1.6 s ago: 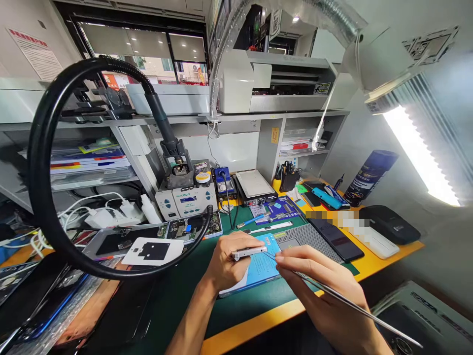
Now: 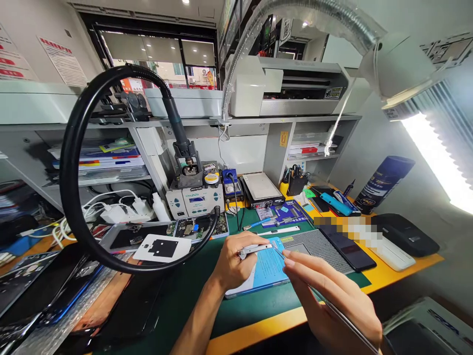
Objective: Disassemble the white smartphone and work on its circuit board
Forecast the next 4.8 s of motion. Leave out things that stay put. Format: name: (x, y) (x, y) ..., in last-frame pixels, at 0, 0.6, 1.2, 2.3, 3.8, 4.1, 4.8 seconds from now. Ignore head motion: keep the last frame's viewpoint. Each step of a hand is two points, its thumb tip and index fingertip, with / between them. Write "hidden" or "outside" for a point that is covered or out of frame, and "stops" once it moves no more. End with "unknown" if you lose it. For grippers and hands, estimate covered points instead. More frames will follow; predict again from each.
long metal tweezers: (329, 305) (333, 298) (333, 300) (327, 301) (342, 298) (338, 298) (342, 291)

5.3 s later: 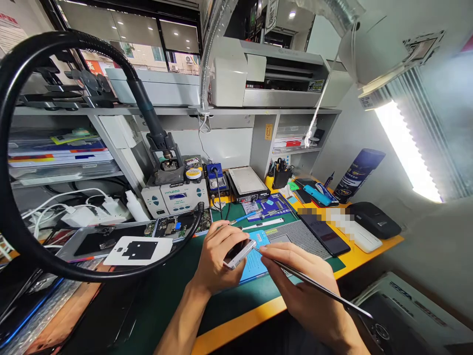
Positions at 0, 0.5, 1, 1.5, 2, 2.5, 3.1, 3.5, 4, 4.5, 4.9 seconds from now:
long metal tweezers: (310, 281) (310, 278) (311, 272) (309, 270) (309, 258) (314, 261) (316, 263) (314, 261) (308, 253) (313, 259) (320, 263)
right hand: (270, 261)/(260, 259) (270, 264)/(261, 259) (270, 261)/(264, 250) (269, 260)/(263, 254) (269, 251)/(267, 254) (275, 256)/(270, 260) (275, 258)/(272, 263) (274, 256)/(270, 263) (273, 254)/(269, 260) (273, 257)/(270, 262) (274, 259)/(271, 264)

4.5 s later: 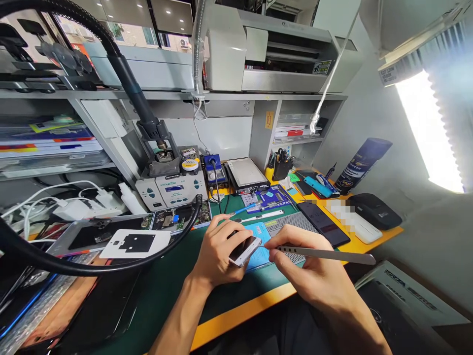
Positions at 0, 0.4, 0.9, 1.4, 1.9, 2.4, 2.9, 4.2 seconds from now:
white smartphone: (244, 249) (244, 250) (241, 247) (244, 250) (244, 250) (222, 230) (217, 242) (230, 226)
long metal tweezers: (316, 253) (324, 257) (329, 260) (320, 259) (320, 262) (313, 237) (275, 183) (276, 220)
left hand: (248, 249)/(255, 238) (249, 249)/(255, 239) (243, 246)/(254, 237) (248, 248)/(255, 239) (249, 247)/(256, 240) (230, 225)/(234, 218) (218, 211)/(232, 215) (233, 221)/(226, 210)
right hand: (274, 251)/(270, 256) (274, 252)/(272, 258) (279, 256)/(274, 258) (278, 256)/(267, 259) (279, 259)/(266, 260) (273, 228)/(268, 236) (254, 177)/(247, 187) (244, 216)/(243, 209)

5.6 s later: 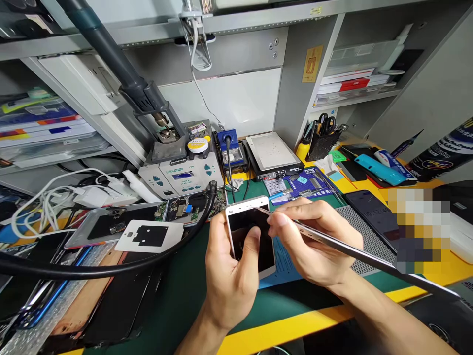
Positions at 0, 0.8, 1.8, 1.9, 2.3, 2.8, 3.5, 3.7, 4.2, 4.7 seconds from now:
long metal tweezers: (351, 251) (339, 243) (346, 241) (343, 242) (347, 244) (346, 244) (342, 247) (339, 248) (342, 245) (347, 245)

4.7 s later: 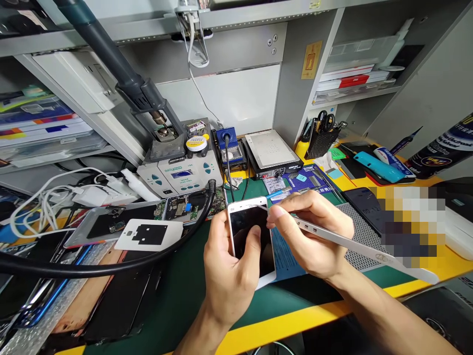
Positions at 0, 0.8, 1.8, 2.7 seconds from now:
white smartphone: (252, 242) (240, 228) (254, 229) (300, 278)
long metal tweezers: (344, 242) (345, 217) (318, 214) hidden
left hand: (257, 228)/(247, 213) (222, 200)/(245, 194) (275, 237)/(241, 196) (262, 255)/(316, 254)
right hand: (276, 209)/(278, 217) (303, 175)/(287, 174) (284, 227)/(254, 183) (322, 204)/(270, 195)

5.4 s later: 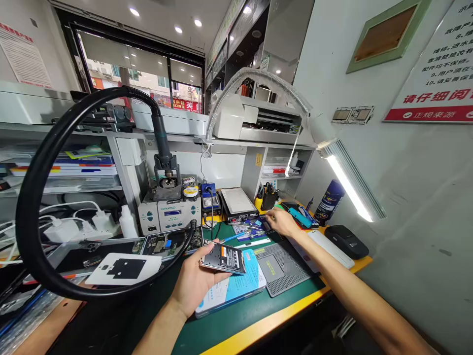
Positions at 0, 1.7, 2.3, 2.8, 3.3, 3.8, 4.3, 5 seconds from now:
white smartphone: (223, 258) (220, 261) (225, 266) (225, 268) (226, 268) (225, 267) (227, 267) (220, 273)
small green screwdriver: (266, 221) (254, 224) (227, 230) (218, 236) (214, 236) (214, 240) (221, 237) (211, 232)
left hand: (214, 242)/(221, 239) (214, 271)/(207, 243) (215, 283)/(212, 244) (215, 284)/(213, 248) (216, 282)/(218, 253) (216, 284)/(217, 248) (217, 268)/(214, 256) (217, 252)/(220, 254)
right hand: (266, 219)/(266, 213) (258, 205)/(258, 206) (228, 225)/(225, 216) (222, 227)/(219, 219) (213, 240)/(211, 228) (223, 240)/(218, 241) (222, 238)/(221, 231) (222, 246)/(218, 241)

